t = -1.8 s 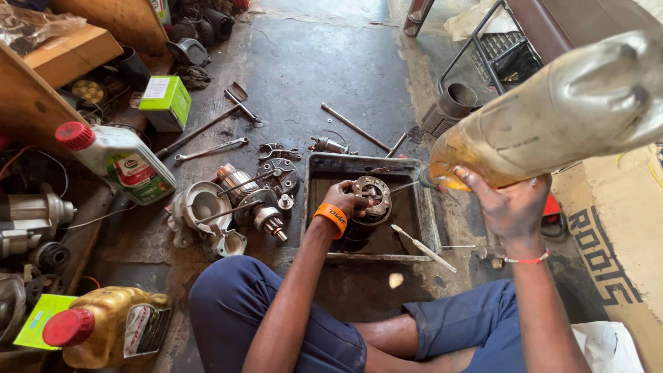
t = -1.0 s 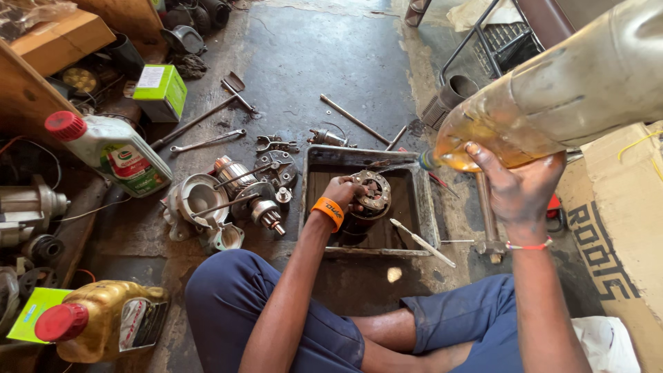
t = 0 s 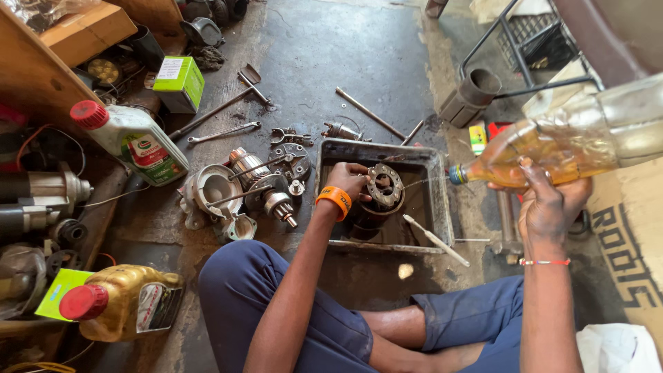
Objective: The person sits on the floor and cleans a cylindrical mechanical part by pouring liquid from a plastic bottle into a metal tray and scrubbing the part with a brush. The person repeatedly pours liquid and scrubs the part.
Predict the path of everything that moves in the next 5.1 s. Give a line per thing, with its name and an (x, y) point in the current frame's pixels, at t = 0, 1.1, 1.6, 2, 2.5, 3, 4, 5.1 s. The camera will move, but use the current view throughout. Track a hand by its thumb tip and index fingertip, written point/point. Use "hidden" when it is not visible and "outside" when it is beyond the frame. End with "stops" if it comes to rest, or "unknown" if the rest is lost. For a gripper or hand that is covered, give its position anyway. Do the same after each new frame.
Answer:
clear plastic bottle with blue cap: (575, 140) (523, 206) (522, 204) (538, 198) (563, 153) (543, 127) (507, 105) (480, 87)
left hand: (370, 176)/(372, 171) (374, 189)/(361, 155) (381, 194)/(368, 166) (375, 184)/(356, 160) (381, 189)/(379, 157) (386, 186)/(382, 159) (386, 185)/(377, 154) (393, 189)/(364, 148)
right hand: (528, 164)/(547, 138) (533, 211)/(513, 197) (535, 209)/(511, 195) (526, 201)/(513, 188) (486, 182)/(517, 163) (466, 164)/(500, 144) (436, 146)/(475, 122) (414, 137)/(440, 114)

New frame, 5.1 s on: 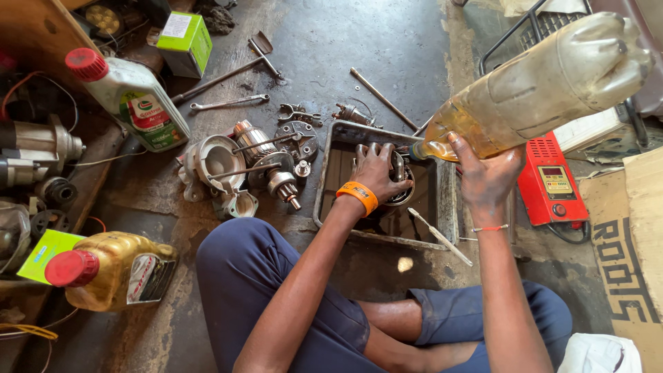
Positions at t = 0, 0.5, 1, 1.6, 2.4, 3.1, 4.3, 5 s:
clear plastic bottle with blue cap: (534, 96) (542, 150) (532, 165) (530, 187) (488, 139) (384, 72) (373, 65) (392, 56)
left hand: (412, 187)/(388, 141) (386, 194)/(392, 143) (386, 164)/(389, 143) (389, 161)/(393, 146) (393, 162)/(394, 148) (400, 163)/(402, 157) (406, 164)/(404, 165) (409, 177)/(399, 164)
right hand: (454, 137)/(484, 117) (471, 176)/(511, 150) (461, 188)/(487, 174) (466, 196)/(490, 181) (424, 183)/(439, 171) (396, 142)/(411, 82) (382, 125)/(399, 63) (393, 116)/(408, 52)

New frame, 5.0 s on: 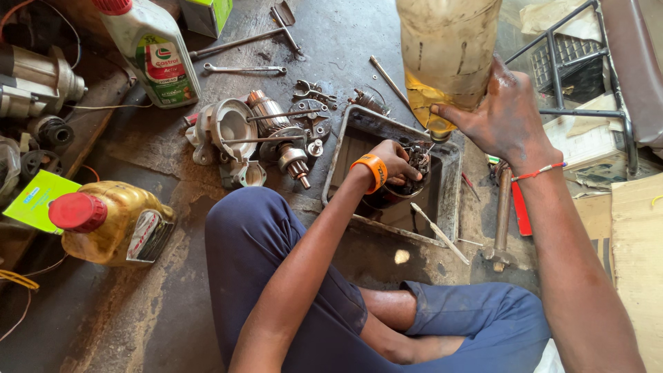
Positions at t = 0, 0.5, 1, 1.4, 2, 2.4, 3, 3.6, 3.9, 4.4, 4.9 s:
clear plastic bottle with blue cap: (445, 52) (446, 54) (444, 63) (451, 59) (525, 88) (552, 228) (534, 235) (533, 233) (579, 190) (565, 75) (567, 71)
left hand: (419, 176)/(408, 163) (419, 176)/(408, 162) (419, 175)/(408, 161) (419, 176)/(407, 162) (441, 185)/(405, 150) (395, 164)/(398, 151) (389, 170)/(394, 153) (400, 170)/(401, 154) (416, 183)/(413, 158) (436, 184)/(407, 148) (434, 185)/(411, 148)
right hand: (433, 111)/(462, 50) (431, 115)/(463, 58) (428, 125)/(453, 75) (431, 120)/(456, 73) (472, 134)/(490, 111) (530, 233)/(530, 217) (529, 243)/(515, 229) (522, 240)/(514, 229) (545, 203)/(557, 182) (506, 120)/(541, 101) (509, 116)/(541, 95)

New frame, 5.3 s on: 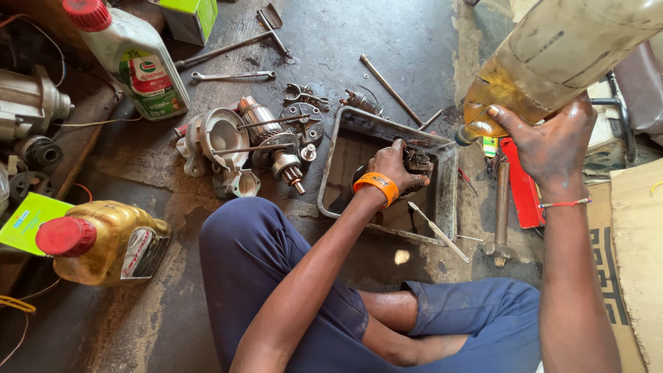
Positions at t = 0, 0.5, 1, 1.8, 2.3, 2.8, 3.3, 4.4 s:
clear plastic bottle with blue cap: (551, 60) (533, 58) (532, 56) (532, 70) (497, 64) (492, 69) (512, 63) (491, 214)
black cylindrical motor housing with brush plate: (400, 176) (399, 175) (397, 172) (399, 177) (400, 175) (399, 176) (394, 178) (373, 181)
left hand: (427, 182)/(401, 149) (426, 182)/(400, 149) (425, 180)/(404, 152) (389, 163)/(397, 153) (394, 165)/(396, 154) (394, 160)/(396, 157) (387, 152)/(387, 146) (372, 142)/(373, 142)
right hand: (494, 111)/(524, 89) (481, 107)/(507, 84) (482, 106)/(508, 82) (481, 122)/(507, 102) (446, 122)/(474, 98) (447, 131)/(472, 99) (460, 112)/(488, 88) (483, 226)/(476, 216)

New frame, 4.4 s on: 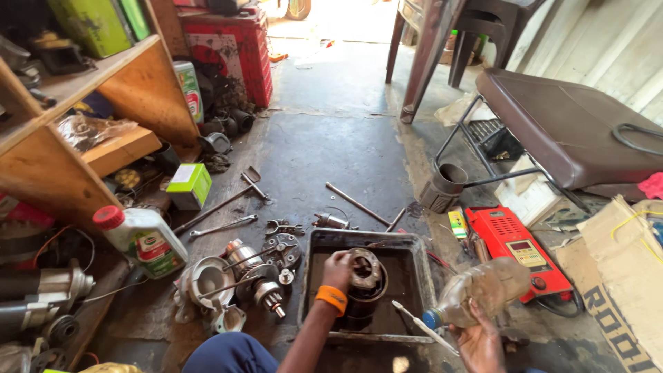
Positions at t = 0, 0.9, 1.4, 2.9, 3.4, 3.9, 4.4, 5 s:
clear plastic bottle with blue cap: (482, 292) (482, 298) (518, 252) (499, 223) (468, 205) (488, 197) (466, 276) (474, 290)
left hand: (350, 251)/(352, 250) (383, 289)/(361, 253) (388, 277)/(363, 253) (381, 298)/(364, 250) (378, 298)/(366, 249) (365, 271)/(355, 247) (369, 309)/(337, 257) (375, 310)/(335, 280)
right hand: (478, 307)/(470, 297) (479, 313)/(470, 304) (479, 270)/(483, 254) (445, 250)/(457, 234) (420, 236)/(439, 215) (443, 236)/(458, 215) (462, 290)/(457, 280) (469, 303)/(463, 296)

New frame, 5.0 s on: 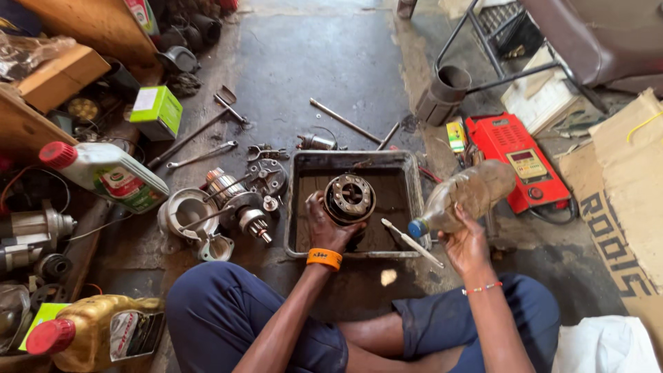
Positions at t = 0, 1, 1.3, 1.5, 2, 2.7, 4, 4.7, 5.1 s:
clear plastic bottle with blue cap: (468, 197) (490, 183) (516, 117) (488, 105) (486, 110) (500, 110) (488, 94) (499, 113) (486, 121)
black cylindrical motor housing with brush plate: (348, 203) (352, 196) (365, 203) (368, 203) (365, 202) (366, 195) stops
left hand: (363, 223)/(322, 197) (362, 204)/(344, 192) (356, 197)/(344, 204) (359, 196)/(345, 205) (365, 197)/(352, 201) (360, 191)/(348, 198) (355, 190)/(346, 197) (319, 183)/(344, 174) (339, 184)/(345, 181)
right hand: (462, 210)/(457, 204) (472, 200)/(470, 188) (458, 165)/(478, 136) (435, 152)/(459, 127) (422, 160)/(448, 132) (451, 153)/(471, 127) (447, 127)/(457, 103) (480, 134)/(473, 123) (471, 137)/(466, 132)

